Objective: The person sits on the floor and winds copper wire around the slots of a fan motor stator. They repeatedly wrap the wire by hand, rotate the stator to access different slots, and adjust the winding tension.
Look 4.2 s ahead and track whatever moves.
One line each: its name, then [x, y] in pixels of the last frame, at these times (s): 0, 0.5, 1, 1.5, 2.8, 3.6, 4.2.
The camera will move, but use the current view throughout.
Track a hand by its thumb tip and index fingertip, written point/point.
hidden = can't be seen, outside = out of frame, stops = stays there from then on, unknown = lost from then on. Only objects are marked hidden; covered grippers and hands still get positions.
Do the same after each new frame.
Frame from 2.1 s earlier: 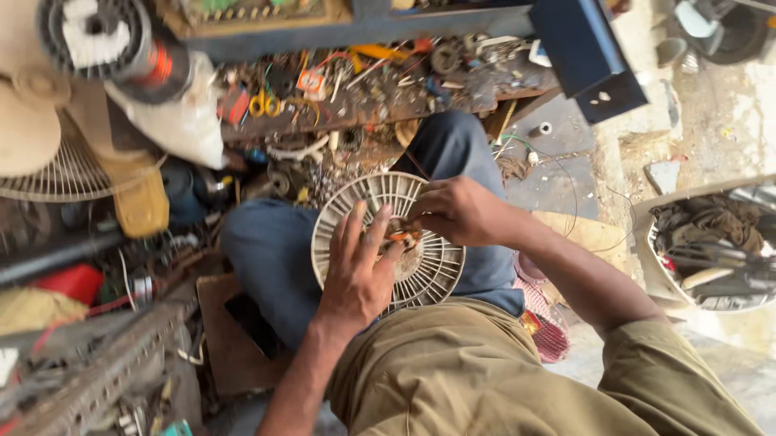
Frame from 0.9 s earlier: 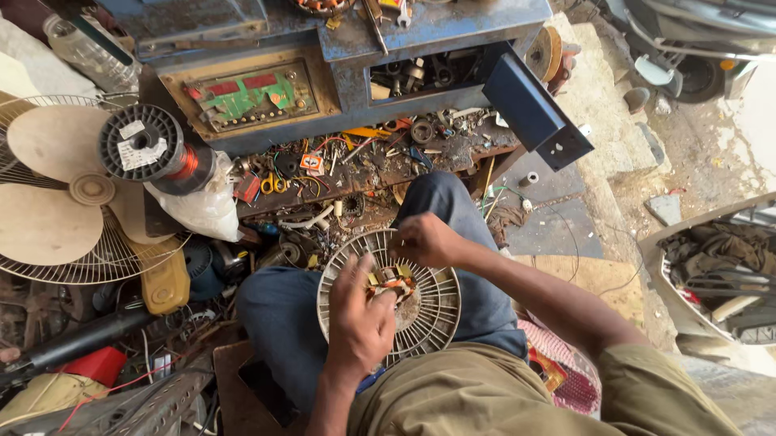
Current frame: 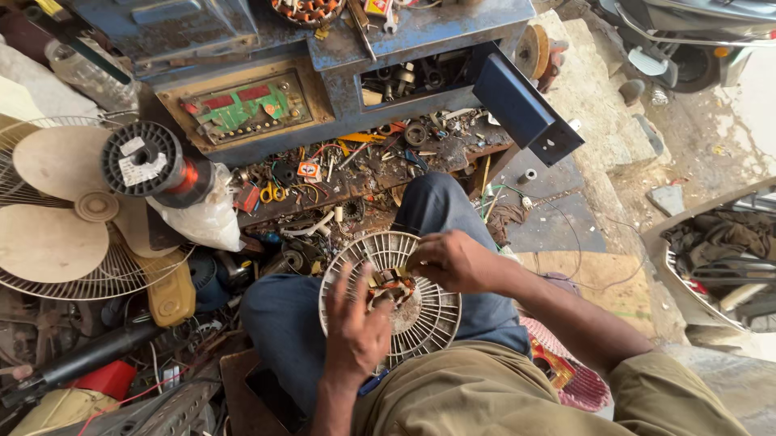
fan motor stator with copper coils: [388, 288] [387, 282] [377, 292] [372, 282] [375, 274] [367, 247] [386, 283]
thin copper wire strand: [407, 259] [402, 265] [386, 242] [392, 287] [417, 256] [390, 195] [440, 263]
left hand: [388, 308]/[388, 300] [388, 306]/[395, 287] [366, 251]/[363, 242] [371, 271]/[367, 266] [391, 290]/[387, 290] [390, 269]/[382, 265] [392, 305]/[391, 292]
right hand: [413, 278]/[406, 273] [412, 274]/[403, 272] [403, 252]/[396, 249] [403, 292]/[389, 285] [419, 255]/[421, 251] [386, 212]/[390, 205] [444, 268]/[448, 260]

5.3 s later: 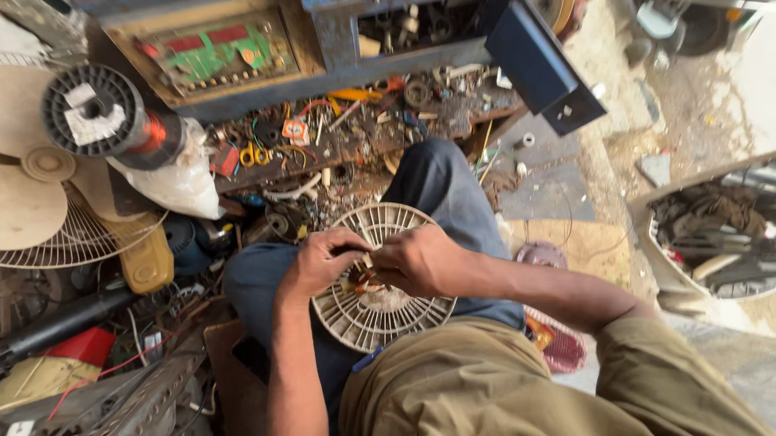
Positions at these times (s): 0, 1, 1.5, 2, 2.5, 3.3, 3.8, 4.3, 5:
fan motor stator with copper coils: [373, 274] [383, 263] [384, 269] [384, 269] [383, 275] [389, 251] [378, 250] [364, 263] [371, 256]
thin copper wire strand: [371, 252] [390, 236] [382, 223] [391, 230] [399, 209] [386, 167] [402, 279] [352, 185] [402, 182]
left hand: [363, 255]/[366, 248] [396, 295]/[389, 271] [450, 420]/[451, 365] [449, 359]/[438, 305] [395, 289]/[371, 255] [355, 243]/[345, 221] [352, 237]/[353, 234] [356, 224]/[355, 219] [388, 271]/[387, 267]
right hand: [384, 280]/[390, 271] [395, 247]/[391, 238] [384, 228]/[390, 217] [390, 229]/[397, 221] [403, 223]/[407, 216] [394, 163]/[406, 156] [430, 277]/[411, 284] [361, 170]/[365, 167] [431, 220]/[433, 210]

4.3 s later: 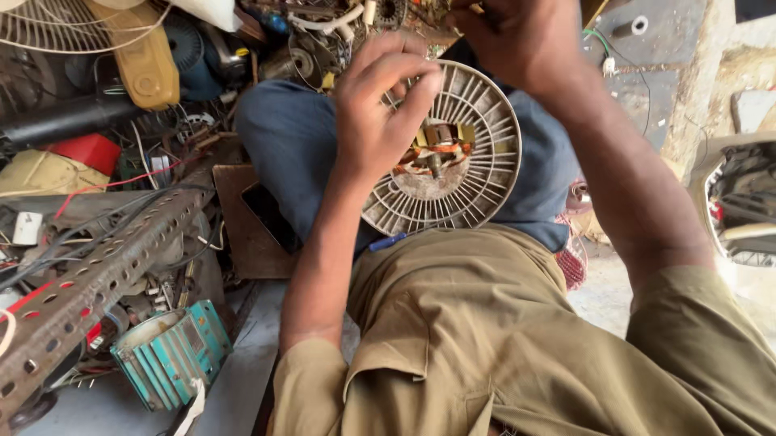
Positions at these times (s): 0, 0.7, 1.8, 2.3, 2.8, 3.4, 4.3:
fan motor stator with copper coils: [433, 149] [442, 143] [446, 144] [449, 138] [434, 148] [433, 154] [441, 139]
thin copper wire strand: [444, 42] [523, 50] [449, 77] [496, 153] [449, 169] [448, 127] [506, 35]
left hand: [439, 96]/[436, 90] [454, 167]/[454, 161] [449, 167]/[447, 155] [449, 160]/[444, 162] [437, 122]/[436, 117] [447, 116]/[441, 114] [445, 158]/[440, 156]
right hand: [458, 25]/[464, 22] [543, 114]/[550, 102] [452, 70]/[465, 62] [498, 161]/[514, 157] [463, 169]/[479, 171] [462, 137]/[486, 135] [486, 149]/[491, 149]

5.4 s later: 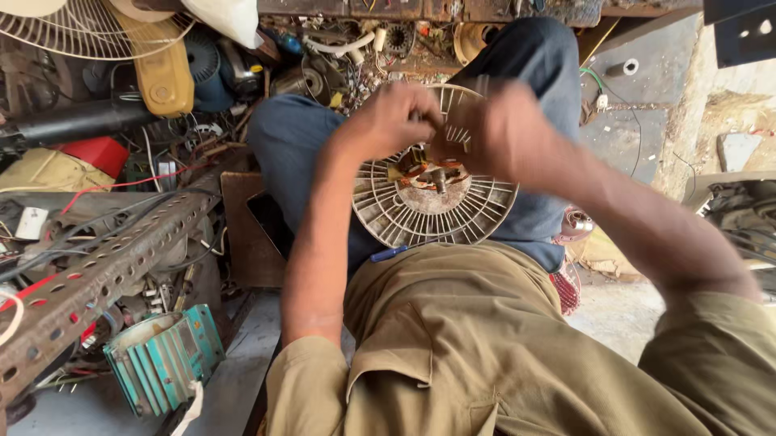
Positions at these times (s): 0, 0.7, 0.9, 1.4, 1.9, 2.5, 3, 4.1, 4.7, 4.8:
fan motor stator with copper coils: [430, 171] [428, 166] [445, 155] [429, 163] [435, 163] [437, 159] [441, 159] [427, 167] stops
thin copper wire strand: [451, 131] [435, 149] [487, 158] [445, 169] [445, 82] [447, 105] [503, 60] [435, 151] [449, 87] [438, 153]
left hand: [432, 129]/[435, 129] [444, 134]/[441, 132] [445, 170]/[433, 136] [441, 138]/[439, 132] [438, 106]/[435, 109] [431, 145]/[437, 147] [446, 179]/[437, 177] [444, 136]/[444, 127] [455, 115]/[433, 105] [441, 141]/[439, 134]
right hand: [450, 145]/[453, 134] [440, 165]/[451, 155] [481, 191]/[488, 188] [456, 174]/[457, 173] [441, 86]/[447, 79] [454, 100]/[459, 91] [474, 133]/[482, 135] [438, 161]/[442, 155] [444, 94]/[454, 89] [446, 164]/[458, 161]

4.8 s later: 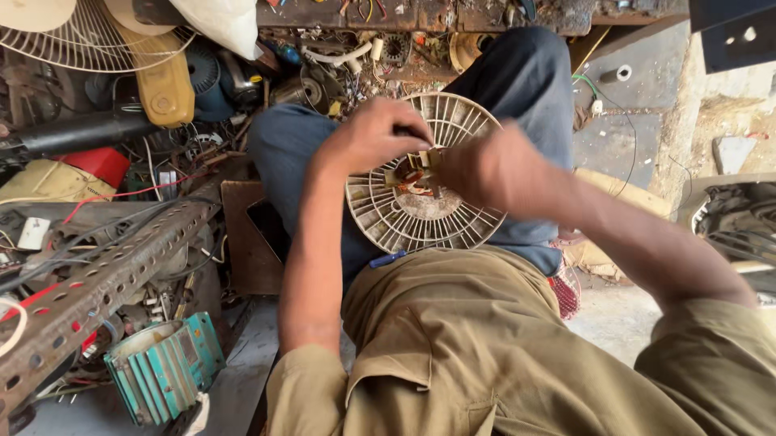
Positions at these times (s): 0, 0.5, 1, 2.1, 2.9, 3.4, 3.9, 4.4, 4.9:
fan motor stator with copper coils: [426, 172] [432, 170] [439, 160] [433, 171] [439, 160] [429, 173] [437, 170] [440, 163] [427, 172]
thin copper wire strand: [433, 160] [436, 89] [455, 114] [453, 187] [479, 159] [445, 123] [457, 113] [496, 84] [442, 181]
left hand: [436, 148]/[434, 140] [441, 107]/[427, 106] [442, 175]/[442, 175] [430, 125]/[430, 124] [446, 178]/[444, 172] [442, 143]/[411, 133] [437, 161]/[440, 154] [441, 193]/[442, 182] [436, 142]/[433, 138]
right hand: [440, 170]/[452, 167] [438, 91]/[447, 87] [461, 122]/[465, 112] [462, 194]/[457, 187] [478, 168]/[483, 160] [453, 137]/[449, 121] [457, 104]/[460, 96] [482, 160]/[479, 159] [442, 192]/[440, 178]

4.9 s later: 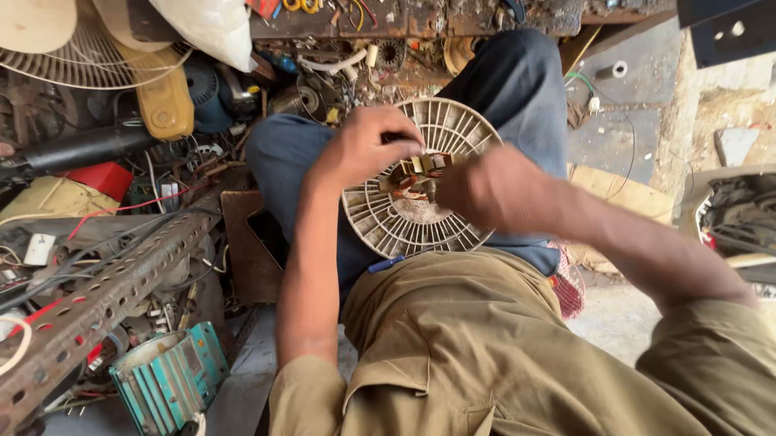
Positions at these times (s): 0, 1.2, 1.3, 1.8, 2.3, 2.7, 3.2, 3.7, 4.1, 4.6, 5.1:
fan motor stator with copper coils: [422, 174] [427, 173] [423, 175] [432, 184] [432, 173] [423, 181] [431, 175] [433, 168] [421, 178] [429, 167] [442, 172]
thin copper wire strand: [436, 184] [434, 96] [428, 149] [438, 111] [487, 76] [430, 167] [433, 101] [494, 64] [427, 161] [448, 106] [446, 114]
left hand: [430, 144]/[427, 141] [447, 115]/[432, 114] [428, 141]/[429, 141] [422, 132]/[415, 125] [440, 194]/[435, 180] [432, 149]/[429, 145] [412, 139]/[411, 136] [450, 194]/[440, 192] [438, 150]/[437, 142] [403, 171]/[399, 148] [415, 166]/[404, 132]
right hand: [436, 195]/[434, 182] [434, 99]/[445, 94] [434, 152]/[446, 148] [438, 112]/[443, 104] [467, 141]/[469, 137] [446, 183]/[437, 174] [441, 101]/[441, 96] [468, 144]/[471, 139] [441, 168]/[444, 161] [449, 114]/[454, 108] [466, 89]/[467, 103]

